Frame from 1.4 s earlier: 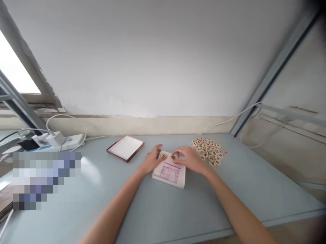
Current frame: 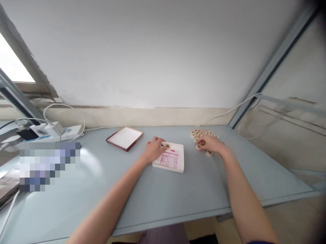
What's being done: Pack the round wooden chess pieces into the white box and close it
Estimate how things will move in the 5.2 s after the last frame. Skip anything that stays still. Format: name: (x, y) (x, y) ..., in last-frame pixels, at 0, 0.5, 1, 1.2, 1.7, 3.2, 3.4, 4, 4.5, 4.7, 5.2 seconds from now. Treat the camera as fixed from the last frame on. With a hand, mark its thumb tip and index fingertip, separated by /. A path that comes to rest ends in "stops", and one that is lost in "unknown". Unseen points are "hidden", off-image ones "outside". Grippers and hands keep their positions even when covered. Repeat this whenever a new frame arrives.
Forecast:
round wooden chess piece, black character: (199, 144) (174, 145) stops
round wooden chess piece, black character: hidden hidden hidden hidden (196, 140) (178, 143) stops
round wooden chess piece, black character: hidden hidden hidden hidden hidden (201, 139) (201, 142) (163, 148) stops
round wooden chess piece, black character: hidden hidden hidden hidden hidden hidden hidden hidden (195, 141) (180, 143) (167, 148)
left hand: (166, 146)/(165, 143) (160, 143)/(158, 145) (159, 143)/(160, 144) (159, 143)/(160, 144) (166, 148)/(162, 144) (159, 142)/(160, 146) (158, 139)/(157, 139) (161, 140)/(156, 134) (165, 148)/(163, 140) (166, 149)/(163, 140) (156, 136)/(153, 129)
right hand: (200, 149)/(198, 147) (174, 148)/(171, 147) (172, 149)/(174, 149) (179, 142)/(180, 144) (194, 143)/(195, 141) (200, 142)/(201, 140) (202, 147)/(199, 141) (164, 149)/(160, 144) (195, 143)/(195, 140) (180, 146)/(179, 143) (184, 140)/(183, 140)

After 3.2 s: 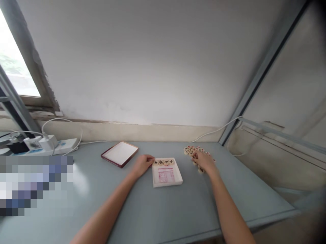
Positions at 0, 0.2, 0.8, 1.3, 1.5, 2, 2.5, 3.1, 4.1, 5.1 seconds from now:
white square box: (167, 172) (165, 168) (165, 170) (167, 169) (168, 170) (167, 169) (167, 169) (167, 170) (167, 169) (166, 165)
round wooden chess piece, black character: (194, 156) (195, 159) (158, 165) (158, 166) (158, 165) (157, 164) (157, 164) (157, 164) (157, 164) hidden
round wooden chess piece, black character: hidden hidden hidden (188, 157) (175, 159) (162, 165) (163, 164) (163, 164) (163, 164) hidden
round wooden chess piece, black character: hidden hidden hidden hidden hidden hidden (187, 154) (172, 161) (169, 165) hidden
round wooden chess piece, black character: hidden hidden hidden hidden hidden hidden hidden hidden (194, 155) (175, 160)
left hand: (155, 159)/(156, 162) (153, 155)/(153, 155) (156, 156)/(152, 150) (160, 165)/(158, 156) (161, 166)/(159, 156) (152, 153)/(150, 145) (163, 166)/(162, 156) (156, 157)/(155, 151) (156, 159)/(153, 166) (156, 159)/(152, 165)
right hand: (193, 158)/(194, 157) (195, 164)/(193, 158) (159, 166)/(156, 161) (188, 159)/(189, 157) (174, 163)/(174, 160) (178, 157)/(178, 157) (188, 156)/(186, 155) (173, 163)/(170, 161) (192, 156)/(193, 151) (174, 160)/(176, 162)

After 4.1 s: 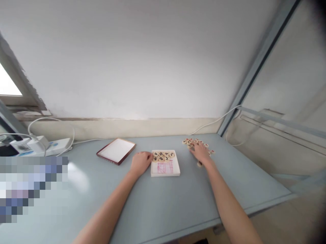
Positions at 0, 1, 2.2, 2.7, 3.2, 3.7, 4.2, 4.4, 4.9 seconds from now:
round wooden chess piece, black character: (192, 147) (173, 153) hidden (170, 153) (170, 153) hidden hidden hidden hidden
round wooden chess piece, black character: hidden hidden hidden hidden (198, 150) (162, 160) (161, 163) (161, 160) (163, 159)
left hand: (153, 154)/(150, 161) (153, 154)/(150, 160) (155, 157)/(151, 162) (158, 158)/(150, 164) (158, 158)/(151, 164) (155, 154)/(150, 164) (155, 159)/(151, 168) (154, 158)/(151, 167) (159, 155)/(152, 166)
right hand: (190, 148)/(191, 144) (172, 154)/(174, 156) (159, 165)/(157, 155) (177, 148)/(176, 148) (196, 153)/(197, 151) (162, 164)/(159, 161) (164, 162)/(163, 159) (163, 163)/(162, 159) (164, 161)/(166, 161)

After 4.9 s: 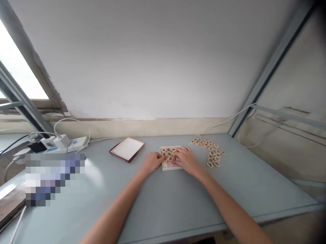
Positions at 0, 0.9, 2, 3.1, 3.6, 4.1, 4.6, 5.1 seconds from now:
round wooden chess piece, black character: hidden (182, 148) (178, 158) hidden hidden hidden hidden hidden
round wooden chess piece, black character: hidden hidden hidden hidden hidden (208, 164) (166, 156) hidden
left hand: (167, 156)/(160, 166) (163, 155)/(160, 163) (169, 160)/(160, 161) (165, 159)/(160, 168) (164, 159)/(159, 168) (162, 156)/(159, 165) (163, 153)/(159, 159) (168, 156)/(160, 162)
right hand: (173, 161)/(175, 161) (183, 150)/(181, 146) (199, 148)/(196, 143) (184, 161)/(181, 157) (184, 159)/(186, 160) (210, 167)/(207, 164) (168, 159)/(166, 156) (197, 155)/(196, 153)

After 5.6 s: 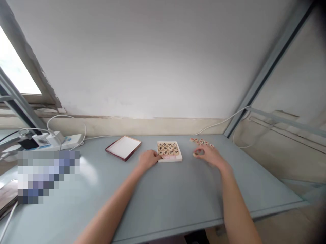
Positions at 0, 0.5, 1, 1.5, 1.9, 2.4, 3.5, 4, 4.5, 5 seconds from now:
round wooden chess piece, black character: (196, 154) (170, 156) (170, 157) hidden hidden hidden hidden hidden hidden hidden
round wooden chess piece, black character: hidden hidden hidden (205, 155) (204, 155) (175, 156) (175, 157) hidden hidden hidden
round wooden chess piece, black character: hidden hidden hidden hidden hidden hidden hidden hidden (205, 154) (179, 156)
right hand: (195, 156)/(195, 154) (170, 158)/(168, 155) (170, 157)/(172, 161) (205, 157)/(206, 156) (204, 157)/(205, 156) (174, 159)/(175, 156) (176, 156)/(177, 159) (208, 153)/(208, 150) (206, 155)/(208, 155) (179, 160)/(179, 156)

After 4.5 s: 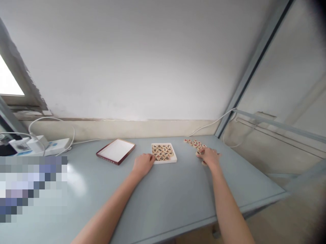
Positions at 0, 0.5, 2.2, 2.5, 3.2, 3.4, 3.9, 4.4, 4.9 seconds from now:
round wooden chess piece, black character: (198, 153) (174, 157) (174, 161) hidden hidden hidden hidden hidden hidden
round wooden chess piece, red character: hidden hidden (172, 145) (157, 147) stops
round wooden chess piece, red character: hidden hidden hidden hidden hidden hidden (186, 148) (168, 145) (166, 149)
left hand: (154, 156)/(151, 163) (154, 157)/(151, 163) (152, 146)/(153, 149) stops
right hand: (199, 155)/(201, 154) (173, 160)/(174, 156) (172, 145)/(172, 143) (162, 147)/(158, 144) (167, 148)/(166, 145) (162, 150)/(161, 146) (186, 148)/(185, 144) (168, 149)/(166, 144) (188, 153)/(187, 149)

